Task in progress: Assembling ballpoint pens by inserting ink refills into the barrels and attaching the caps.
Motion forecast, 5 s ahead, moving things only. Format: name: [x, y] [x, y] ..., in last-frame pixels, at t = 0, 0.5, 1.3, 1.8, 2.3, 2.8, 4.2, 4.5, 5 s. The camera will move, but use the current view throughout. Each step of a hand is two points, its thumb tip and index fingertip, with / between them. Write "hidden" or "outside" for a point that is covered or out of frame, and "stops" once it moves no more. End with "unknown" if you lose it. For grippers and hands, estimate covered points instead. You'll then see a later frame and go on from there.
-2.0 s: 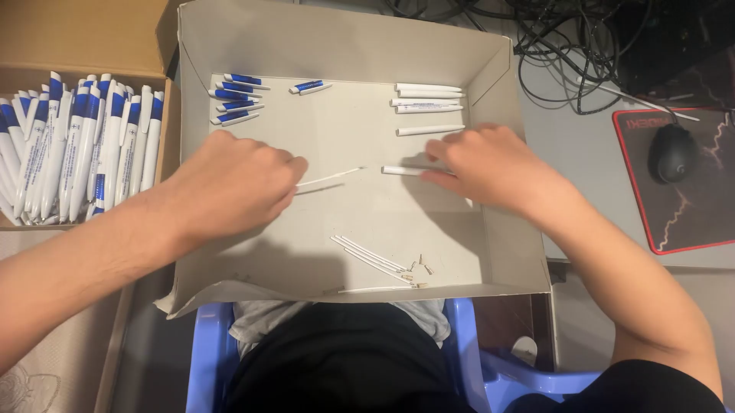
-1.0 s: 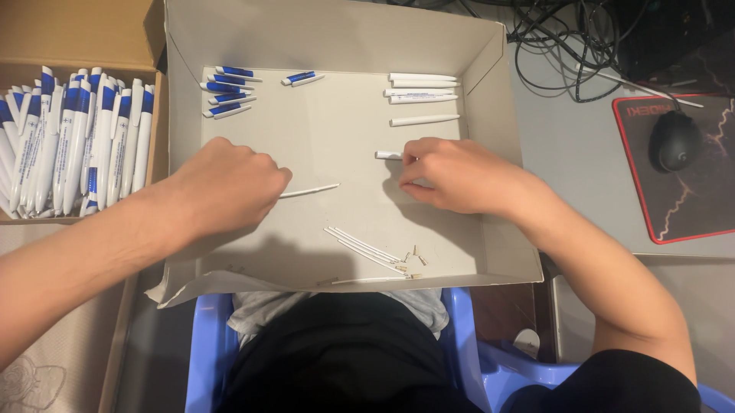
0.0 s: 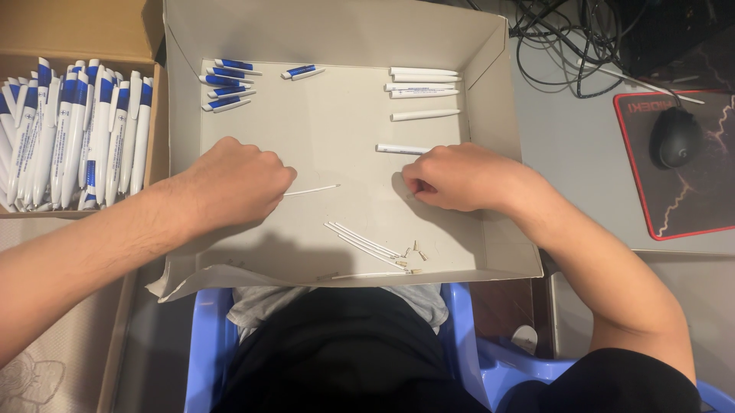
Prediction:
thin white ink refill: [301, 192] [303, 190] [351, 145] [351, 135] [360, 148] [360, 151] [357, 172] stops
white pen barrel: [410, 149] [410, 149] [410, 149] [410, 149] [410, 149] [410, 149] hidden [412, 148] [410, 132]
small metal pen tip: hidden hidden hidden [430, 106] [402, 126] [392, 139] hidden hidden hidden
left hand: [275, 188]/[261, 191] [272, 185]/[258, 192] [317, 169]/[313, 169] [313, 163]/[330, 155] [323, 166]/[338, 164] [330, 169]/[342, 170] [353, 162]/[357, 165] [355, 161]/[360, 165] [349, 159]/[356, 160]
right hand: [425, 196]/[421, 196] [424, 198]/[418, 196] [433, 189]/[431, 193] [442, 97]/[439, 98] [418, 118]/[413, 121] [405, 136]/[398, 135] [374, 172]/[360, 171] [421, 156]/[412, 141] [427, 143]/[422, 130]

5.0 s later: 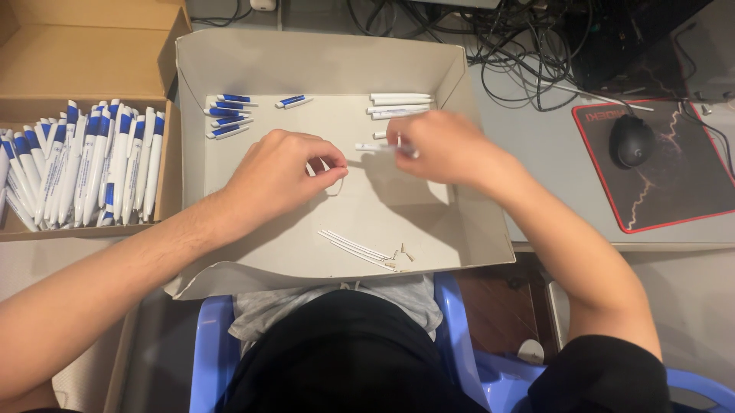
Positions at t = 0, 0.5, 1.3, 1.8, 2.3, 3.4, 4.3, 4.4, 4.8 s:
white pen barrel: [387, 148] [373, 151] [358, 183] [374, 185] [358, 173] [366, 177] [361, 193] stops
small metal pen tip: hidden hidden hidden hidden [401, 246] [401, 246] [401, 246] [401, 246] [393, 222]
left hand: [334, 172]/[341, 172] [344, 174]/[345, 180] [318, 194]/[317, 181] [225, 142]/[226, 133] [222, 253]/[217, 237] [242, 245]/[240, 248] [359, 198]/[359, 186] [361, 196]/[357, 187] [365, 196]/[359, 193]
right hand: [403, 157]/[398, 147] [392, 144]/[378, 142] [371, 173]/[377, 177] [388, 179]/[388, 176] [377, 184]/[372, 178] [368, 194]/[373, 195] [383, 218]/[386, 207] [391, 239]/[410, 223] [400, 253]/[423, 239]

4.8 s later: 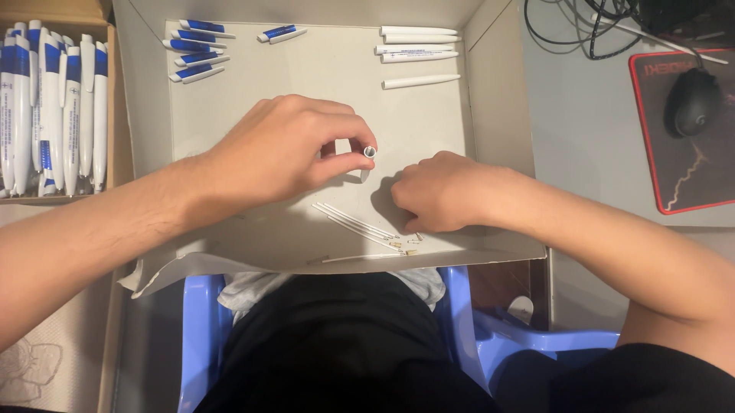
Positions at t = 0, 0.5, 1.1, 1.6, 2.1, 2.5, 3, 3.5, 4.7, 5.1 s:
small metal pen tip: [403, 200] [389, 149] [373, 147] [377, 154] hidden hidden hidden hidden hidden hidden
left hand: [370, 167]/[362, 161] [371, 164]/[363, 163] [369, 165]/[356, 170] [369, 166]/[360, 173] [368, 166]/[359, 169] [365, 168]/[366, 174] [340, 168]/[341, 155] [276, 145]/[273, 157] [318, 182]/[296, 189] [317, 182]/[316, 197]
right hand: [407, 229]/[436, 215] [395, 161]/[392, 158] [376, 155]/[370, 150] [384, 164]/[371, 160] [377, 158]/[374, 166] [380, 165]/[365, 161] [384, 169]/[363, 158] [377, 155]/[374, 155] [377, 161]/[367, 157] [380, 157]/[381, 157]

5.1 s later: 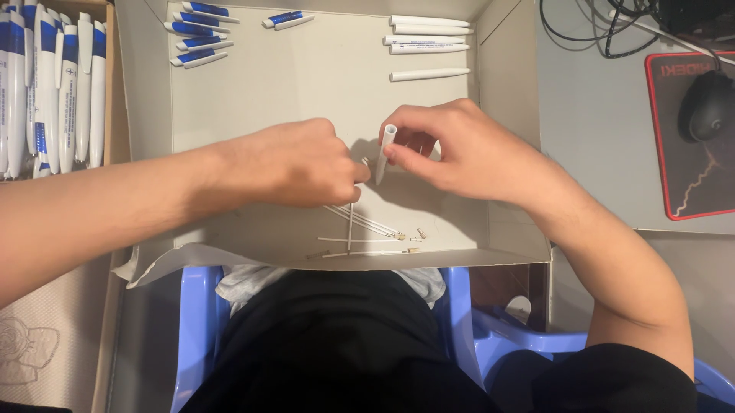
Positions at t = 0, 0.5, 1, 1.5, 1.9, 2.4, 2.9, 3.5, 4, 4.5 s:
thin white ink refill: [350, 213] [348, 209] [369, 157] [389, 157] [392, 168] [404, 170] [396, 146] [387, 130] [388, 112] hidden
white pen barrel: [385, 153] [404, 145] [439, 108] [438, 124] [424, 142] [426, 138] [430, 129] [420, 127] [418, 125] [410, 132]
small metal spring: hidden hidden hidden [360, 110] [376, 117] [384, 122] hidden hidden hidden hidden
left hand: [321, 175]/[319, 190] [321, 161]/[324, 178] [332, 142]/[331, 153] [364, 131]/[366, 132] [384, 135]/[383, 144] [388, 137]/[391, 146] [389, 124]/[384, 130] [373, 123]/[368, 118] [325, 77]/[350, 98] [391, 108]/[439, 82]
right hand: [388, 152]/[389, 152] [407, 138]/[401, 143] [433, 123]/[411, 123] [390, 135]/[393, 143] [394, 153]/[387, 154] [396, 149]/[390, 149] [387, 151]/[390, 138] [405, 134]/[387, 147] [401, 132]/[373, 120] [397, 143]/[401, 154]

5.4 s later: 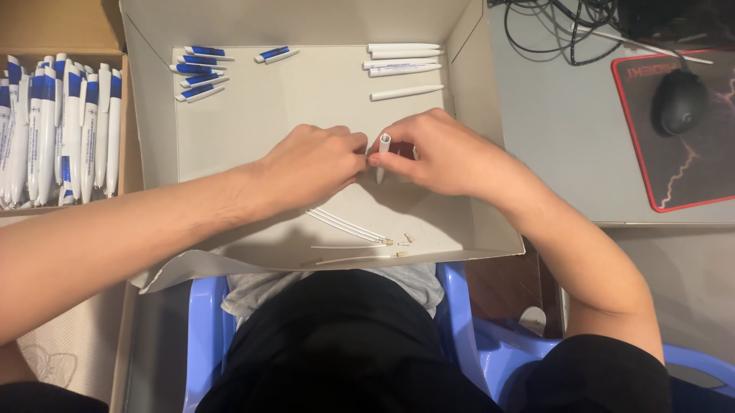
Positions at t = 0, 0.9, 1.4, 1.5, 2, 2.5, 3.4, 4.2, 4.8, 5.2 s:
blue and white pen cap: [276, 54] [276, 54] [276, 54] [276, 54] [276, 54] [276, 54] [276, 54] [276, 54] [283, 62] [357, 104]
left hand: [347, 176]/[355, 170] [368, 155]/[383, 151] [348, 150]/[371, 152] [347, 149]/[365, 152] [347, 151]/[374, 157] [351, 152]/[366, 156] [352, 156]/[370, 161] [227, 53]/[239, 57] [259, 58]/[254, 67] [335, 97]/[345, 85]
right hand: [378, 158]/[389, 174] [372, 172]/[370, 174] [372, 172]/[370, 171] [371, 173]/[371, 173] [372, 173]/[372, 175] [371, 172]/[374, 173] [369, 175]/[372, 177] [368, 173]/[374, 178] [367, 173]/[372, 179] [369, 164]/[394, 179]

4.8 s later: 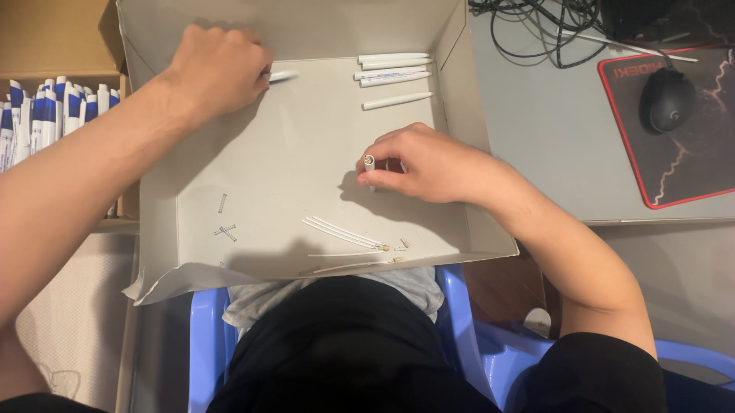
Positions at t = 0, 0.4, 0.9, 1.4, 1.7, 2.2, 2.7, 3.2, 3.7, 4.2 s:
white pen barrel: [370, 171] [372, 171] [373, 172] [377, 178] [375, 174] [369, 181] [365, 212] [356, 201] [371, 202] [372, 183]
blue and white pen cap: [277, 76] [350, 116] [363, 137] [326, 155] [333, 162] [306, 212] [298, 232] [265, 213] [296, 216] [293, 196]
left hand: [254, 73]/[249, 82] [325, 108]/[334, 97] [335, 129]/[343, 121] [301, 141]/[312, 131] [311, 151]/[323, 139] [298, 208]/[315, 180] [300, 224]/[314, 213] [284, 205]/[285, 199] [304, 216]/[305, 211] [300, 198]/[304, 189]
right hand: [359, 180]/[366, 186] [361, 172]/[387, 185] [360, 173]/[400, 181] [357, 178]/[403, 178] [358, 183]/[406, 179] [365, 196]/[343, 174] [375, 213]/[370, 206] [372, 215]/[348, 190] [383, 208]/[371, 195] [389, 187]/[383, 181]

